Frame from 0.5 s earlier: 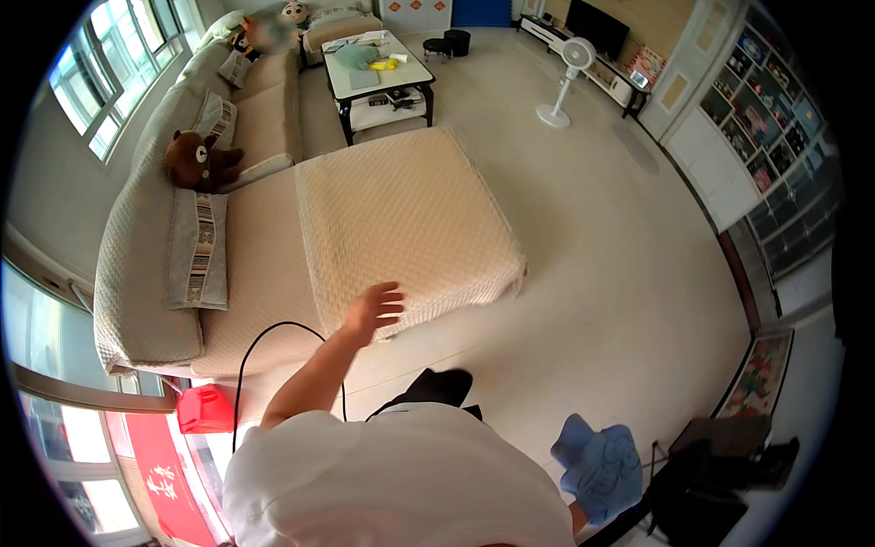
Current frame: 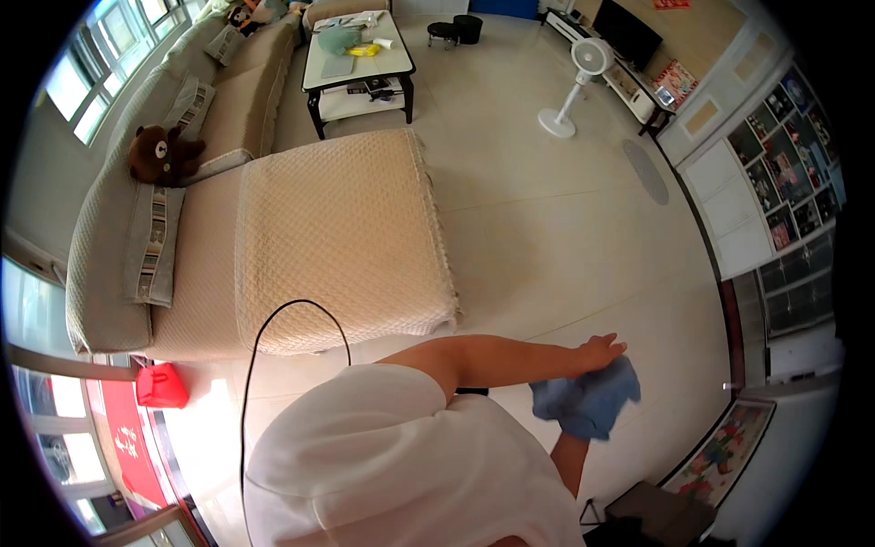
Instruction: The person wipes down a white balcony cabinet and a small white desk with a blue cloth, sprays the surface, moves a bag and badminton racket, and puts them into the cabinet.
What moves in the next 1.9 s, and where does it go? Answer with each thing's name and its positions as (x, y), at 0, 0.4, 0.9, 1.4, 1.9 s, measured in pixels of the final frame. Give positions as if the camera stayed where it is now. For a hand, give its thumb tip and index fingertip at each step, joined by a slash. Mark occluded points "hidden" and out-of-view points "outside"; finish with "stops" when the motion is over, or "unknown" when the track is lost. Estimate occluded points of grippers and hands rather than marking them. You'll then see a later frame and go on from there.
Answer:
blue cloth: (588, 397) (585, 227) (574, 132) (500, 91) (429, 43)
left hand: (622, 343)/(612, 336) (599, 205)/(582, 202) (581, 154)/(573, 138) (428, 121)/(423, 128) (401, 63)/(398, 70)
right hand: (593, 356)/(586, 341) (604, 213)/(593, 209) (580, 114)/(580, 123) (492, 90)/(492, 90) (420, 47)/(416, 41)

